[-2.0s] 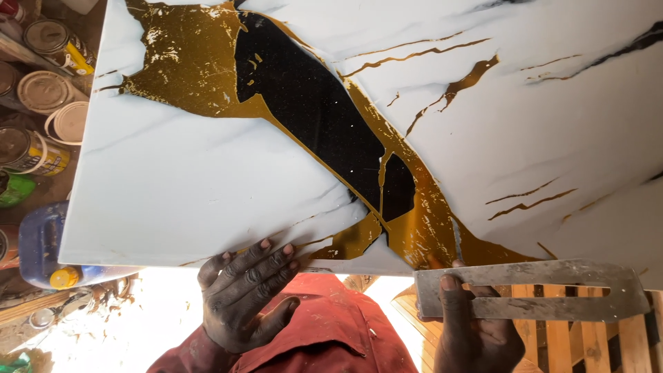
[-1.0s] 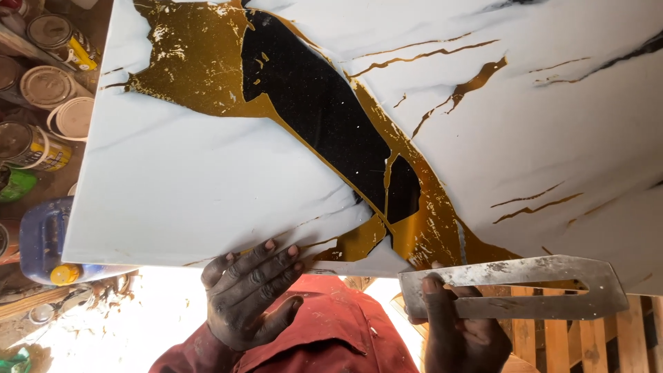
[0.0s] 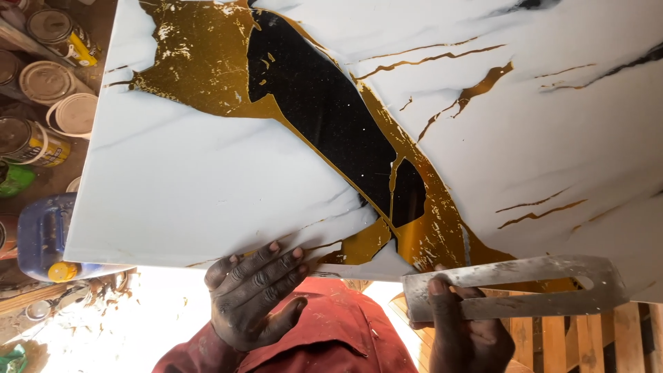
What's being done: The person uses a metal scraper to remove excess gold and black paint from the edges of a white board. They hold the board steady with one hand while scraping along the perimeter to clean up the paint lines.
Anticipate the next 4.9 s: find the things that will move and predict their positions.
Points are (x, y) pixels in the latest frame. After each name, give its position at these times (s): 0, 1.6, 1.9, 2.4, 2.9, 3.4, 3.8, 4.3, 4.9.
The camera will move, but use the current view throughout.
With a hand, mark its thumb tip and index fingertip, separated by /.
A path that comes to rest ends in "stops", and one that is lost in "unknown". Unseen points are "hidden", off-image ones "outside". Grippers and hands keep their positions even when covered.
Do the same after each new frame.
slotted metal scraper blade: (516, 289) (559, 347) (582, 360) outside (588, 335) (538, 319) (529, 317) (548, 329) (544, 325)
left hand: (298, 293)/(308, 271) (425, 345)/(456, 273) (495, 366)/(535, 305) (495, 360)/(546, 313) (336, 333)/(353, 282) (250, 299)/(240, 249) (250, 303)/(239, 251) stops
right hand: (438, 283)/(441, 278) (560, 342)/(553, 349) unknown

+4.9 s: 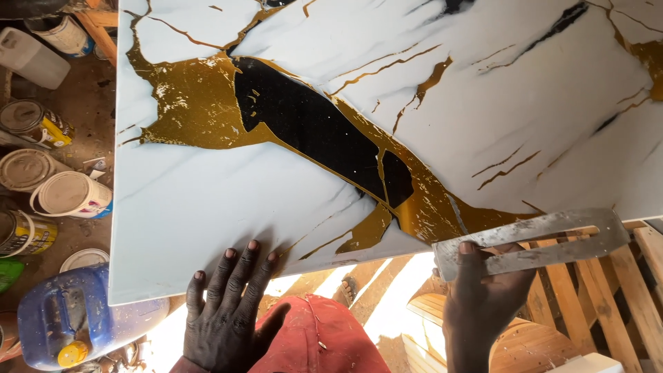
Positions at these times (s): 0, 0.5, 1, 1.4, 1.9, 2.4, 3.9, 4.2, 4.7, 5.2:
slotted metal scraper blade: (531, 243) (530, 245) (522, 243) (530, 246) (531, 246) (535, 244) (508, 246) (518, 244) (506, 251) (500, 251)
right hand: (463, 244)/(498, 241) (466, 248)/(496, 245) (460, 250)/(487, 248) (464, 249)/(496, 244) (464, 248)/(497, 245) (469, 249)/(502, 243) (448, 253)/(482, 245) (454, 251)/(500, 238) (449, 248)/(471, 250) (435, 252)/(462, 248)

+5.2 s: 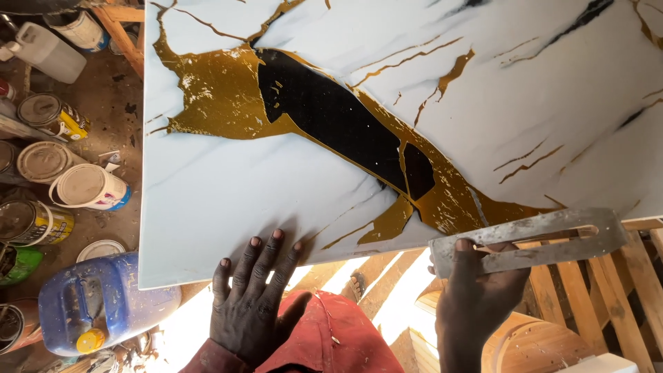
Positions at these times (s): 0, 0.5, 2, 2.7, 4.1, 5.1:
slotted metal scraper blade: (528, 241) (522, 237) (475, 243) (468, 236) (473, 220) (458, 211)
left hand: (308, 291)/(295, 244) (306, 290)/(298, 245) (327, 299)/(321, 248) (321, 289)/(319, 247) (318, 293)/(318, 249) (320, 295)/(319, 250)
right hand: (461, 242)/(488, 239) (459, 239)/(486, 237) (413, 248)/(426, 255) (413, 244)/(423, 249) (413, 236)/(430, 241) (406, 239)/(416, 242)

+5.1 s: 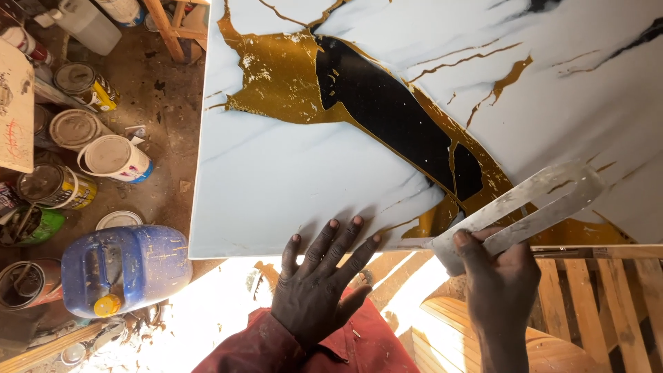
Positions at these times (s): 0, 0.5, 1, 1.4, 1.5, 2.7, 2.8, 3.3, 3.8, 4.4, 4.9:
slotted metal scraper blade: (520, 216) (519, 216) (515, 215) (525, 218) (526, 220) (617, 302) (619, 310) (525, 264) (501, 257) (489, 259) (445, 255)
left hand: (369, 284)/(378, 239) (369, 283)/(377, 238) (368, 283)/(377, 239) (369, 283)/(378, 239) (370, 283)/(377, 239) (468, 335)/(507, 274) (467, 328)/(501, 270) (333, 300)/(321, 249) (281, 305)/(253, 255) (293, 308)/(266, 255) (298, 306)/(273, 253)
right hand: (462, 238)/(470, 243) (463, 237)/(473, 243) (459, 237)/(473, 241) (467, 236)/(478, 240) (465, 237)/(476, 242) (571, 284)/(595, 288) (575, 288)/(608, 286) (457, 258)/(488, 251) (435, 252)/(454, 239) (419, 252)/(438, 236) (386, 255)/(402, 237)

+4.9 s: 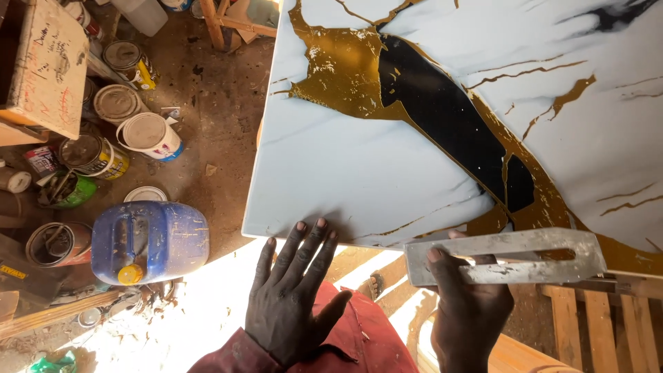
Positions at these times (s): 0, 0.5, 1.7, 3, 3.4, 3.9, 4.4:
slotted metal scraper blade: (507, 258) (547, 266) (539, 265) (515, 253) (488, 243) (522, 265) (471, 260)
left hand: (348, 291)/(332, 236) (361, 285)/(350, 232) (372, 275)/(388, 230) (377, 290)/(384, 236) (344, 279)/(352, 241) (271, 249)/(273, 226) (238, 240)/(254, 228)
right hand: (445, 251)/(459, 236) (470, 251)/(488, 240) (467, 253)/(479, 256) (447, 245)/(452, 248) (424, 244)/(431, 250) (452, 242)/(466, 246) (406, 240)/(418, 236)

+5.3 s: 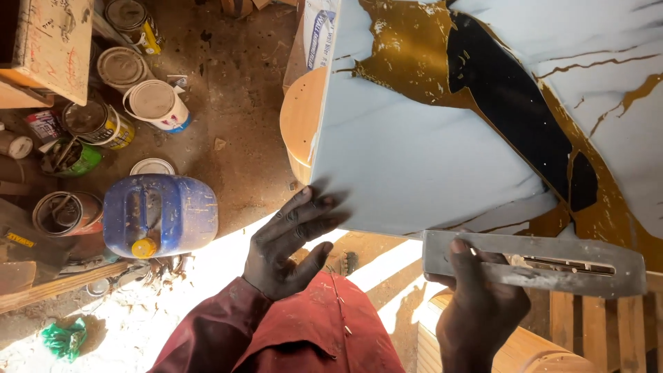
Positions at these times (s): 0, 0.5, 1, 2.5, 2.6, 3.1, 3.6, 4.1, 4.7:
slotted metal scraper blade: (535, 264) (626, 328) hidden (457, 254) (444, 251) (451, 253) (450, 253) (451, 252) (448, 246)
left hand: (326, 244)/(338, 218) (421, 276)/(405, 210) (497, 306)/(533, 254) (295, 209)/(314, 199) stops
right hand: (463, 247)/(462, 248) (581, 291)/(597, 287) unknown

